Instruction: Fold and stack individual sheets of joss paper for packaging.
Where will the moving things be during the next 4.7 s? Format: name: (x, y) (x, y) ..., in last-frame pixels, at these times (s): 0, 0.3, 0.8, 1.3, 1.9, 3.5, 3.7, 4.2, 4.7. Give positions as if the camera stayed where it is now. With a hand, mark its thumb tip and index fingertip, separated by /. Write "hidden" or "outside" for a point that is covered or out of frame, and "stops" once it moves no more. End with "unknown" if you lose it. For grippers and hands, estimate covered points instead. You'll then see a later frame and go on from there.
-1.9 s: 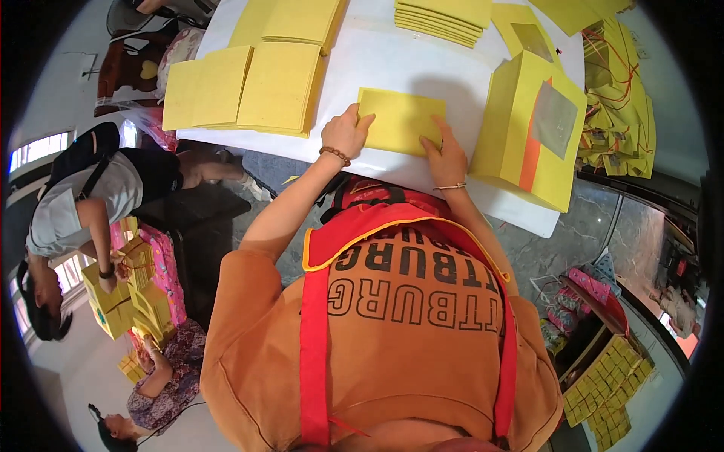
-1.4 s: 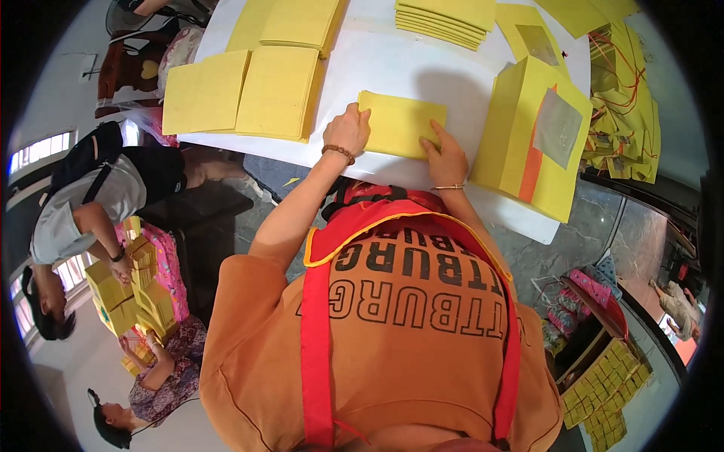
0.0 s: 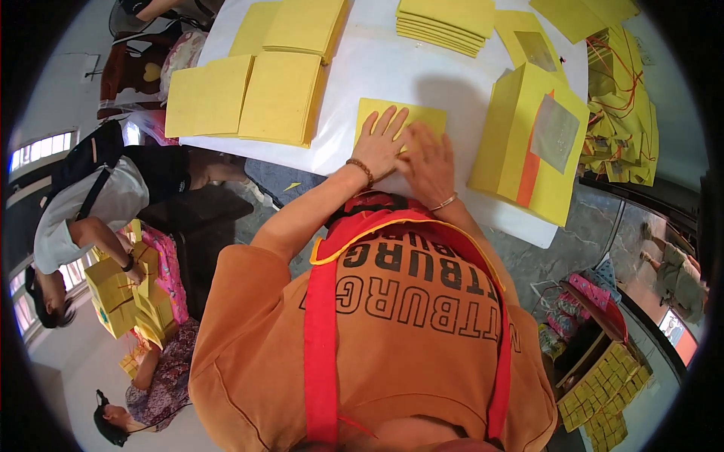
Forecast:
yellow joss paper bundle with silver foil: (400, 130) (398, 136) (397, 131) (382, 127) outside (449, 12) stops
left hand: (408, 152)/(415, 125) (398, 151)/(407, 123) (386, 163)/(392, 120) (367, 153)/(381, 129) outside (439, 40)/(465, 18) (454, 37)/(477, 11) (514, 193)/(530, 173) (524, 173)/(517, 168)
right hand: (398, 160)/(405, 133) (386, 173)/(395, 140) (383, 164)/(394, 132) (379, 152)/(379, 136) (473, 175)/(473, 133) (582, 199)/(586, 181) (582, 187)/(587, 168) (570, 162)/(556, 158) (579, 164)/(556, 161)

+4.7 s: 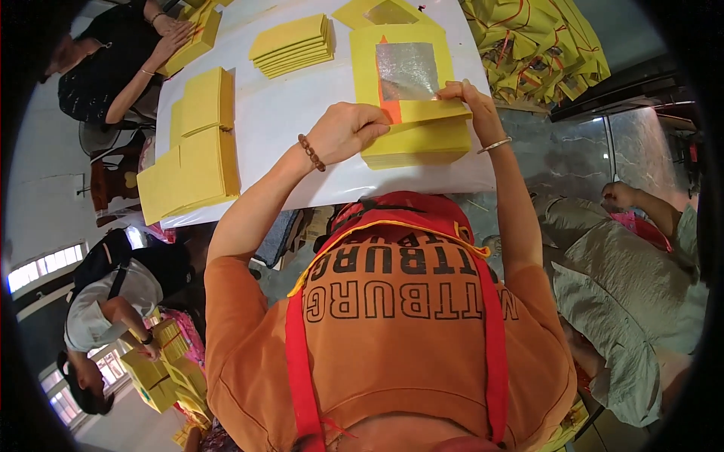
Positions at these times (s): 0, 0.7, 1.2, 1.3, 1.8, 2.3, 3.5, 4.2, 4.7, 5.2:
yellow joss paper bundle with silver foil: (405, 82) (399, 91) (399, 92) (399, 88) (329, 108) (288, 180) (288, 158) (283, 160) (284, 160) (277, 140)
left hand: (384, 128)/(381, 127) (373, 132)/(372, 138) (371, 131)/(377, 127) (360, 143)/(372, 115) (296, 141)/(307, 117) (274, 210)/(283, 197) (277, 166)/(268, 164) (321, 173)/(316, 147) (310, 187)/(301, 155) (288, 153)/(292, 141)
right hand: (466, 84)/(444, 98) (469, 93)/(442, 99) (442, 120)/(440, 101) (444, 116)/(441, 102) (396, 113)/(374, 106) (332, 195)/(320, 189) (326, 158)/(331, 143) (307, 174)/(304, 146) (308, 175)/(308, 146) (293, 183)/(283, 147)

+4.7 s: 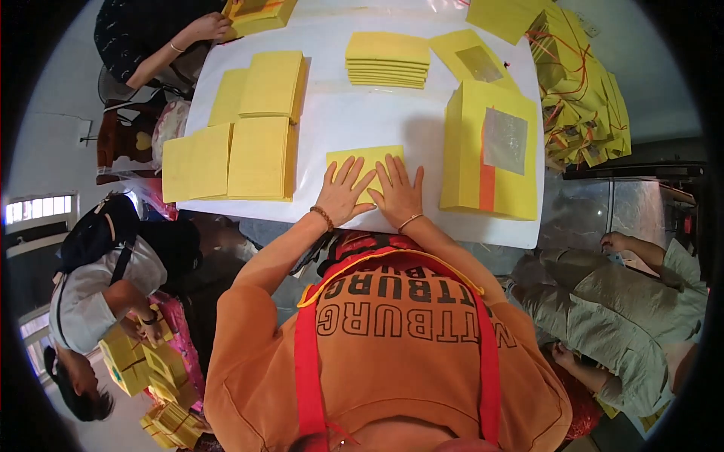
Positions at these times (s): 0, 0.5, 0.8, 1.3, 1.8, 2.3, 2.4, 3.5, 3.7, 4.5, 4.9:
yellow joss paper bundle with silver foil: (365, 173) (371, 152) (394, 28) (389, 46) (392, 55) (389, 47) stops
left hand: (371, 204)/(372, 170) (363, 165)/(371, 154) (372, 45)/(389, 29) (382, 62)/(395, 50) (398, 84)/(411, 68) (394, 75)/(411, 54) (402, 73)/(417, 53) (475, 178)/(470, 174) (475, 176)/(469, 176) (469, 174)/(466, 178) (470, 175)/(476, 159)
right hand: (371, 191)/(379, 163) (398, 205)/(393, 165) (503, 190)/(508, 166) (515, 186)/(519, 167) (511, 191)/(516, 174) (526, 182)/(531, 164) (526, 179)/(529, 161) (543, 168)/(519, 170) (541, 168)/(518, 169) (545, 172)/(517, 165) (518, 174)/(517, 159)

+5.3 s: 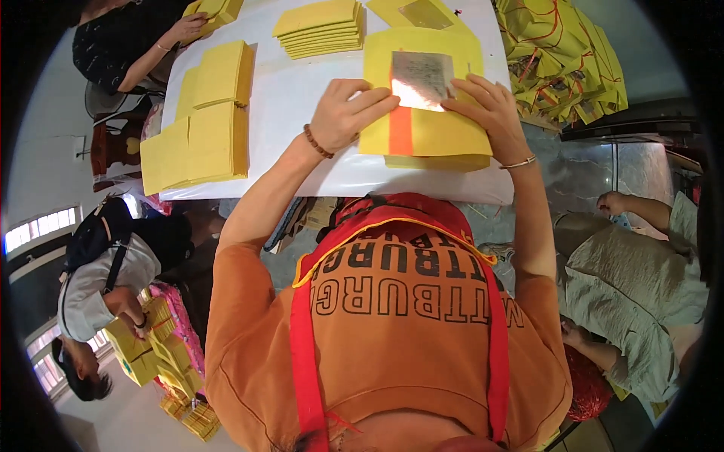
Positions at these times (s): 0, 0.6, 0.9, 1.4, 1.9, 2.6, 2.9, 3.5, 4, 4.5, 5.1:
yellow joss paper bundle with silver foil: (422, 93) (320, 163) (321, 140) (326, 139) (324, 139) (320, 140) (321, 140) (320, 141) (296, 31) (329, 18) (334, 23)
left hand: (373, 119)/(395, 100) (292, 191)/(301, 178) (298, 162)/(298, 161) (299, 148)/(289, 146) (298, 151)/(281, 142) (340, 145)/(336, 119) (311, 132)/(303, 109) (322, 176)/(322, 145) (280, 58)/(282, 39) (323, 34)/(330, 23) (348, 55)/(342, 31)
right hand: (470, 117)/(450, 101) (352, 180)/(339, 172) (356, 160)/(356, 147) (350, 147)/(357, 129) (350, 148)/(356, 130) (320, 167)/(317, 135) (322, 166)/(319, 137) (323, 147)/(325, 125) (412, 112)/(402, 93) (416, 50)/(408, 39) (342, 29)/(339, 19)

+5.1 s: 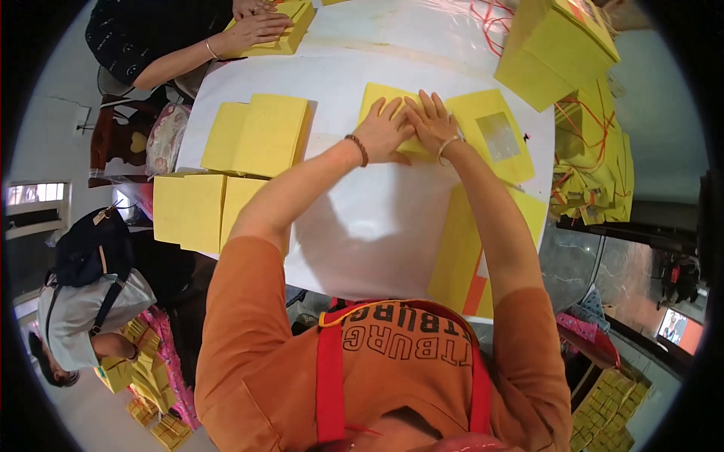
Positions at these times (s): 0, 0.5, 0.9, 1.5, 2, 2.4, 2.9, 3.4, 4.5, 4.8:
yellow joss paper bundle with silver foil: (498, 251) (498, 251) (498, 251) (498, 251) (498, 251) (492, 255) (495, 259) (493, 256) (436, 271) (352, 281)
left hand: (408, 158)/(407, 126) (386, 146)/(389, 92) (380, 154)/(389, 102) (376, 140)/(396, 102) (442, 220)/(463, 188) (455, 301)/(469, 283) (458, 288)/(455, 281) (458, 279)/(452, 276) (378, 271)/(402, 264) (316, 289)/(326, 280)
right hand: (407, 123)/(404, 104) (405, 116)/(406, 97) (398, 122)/(407, 96) (492, 131)/(494, 87) (503, 271)/(504, 253) (504, 262)/(493, 259) (526, 261)/(498, 261) (532, 263)/(498, 264) (466, 280)/(453, 270) (377, 295)/(366, 286)

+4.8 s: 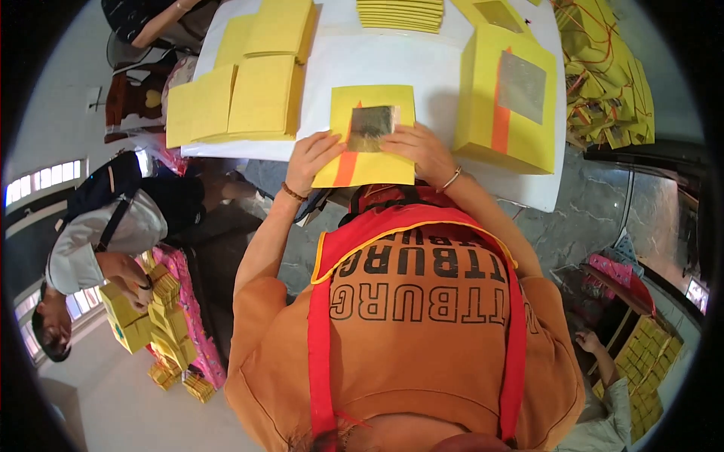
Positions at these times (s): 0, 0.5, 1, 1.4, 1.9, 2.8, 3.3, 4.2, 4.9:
yellow joss paper bundle with silver foil: (369, 136) (371, 115) (373, 114) (374, 115) (373, 113) (371, 114) (369, 113) outside (407, 2)
left hand: (331, 159)/(342, 143) (345, 121)/(339, 125) (344, 117)/(332, 121) (344, 118)/(329, 110) (396, 138)/(395, 105) (376, 148)/(373, 107) (363, 138)/(373, 114) (397, 5)/outside outside/(364, 7)
right hand: (398, 157)/(385, 146) (397, 125)/(408, 118) (401, 122)/(409, 113) (401, 122)/(410, 114) (403, 122)/(411, 110) (366, 139)/(369, 112) (383, 106)/(390, 84) outside (426, 1)/(432, 8)

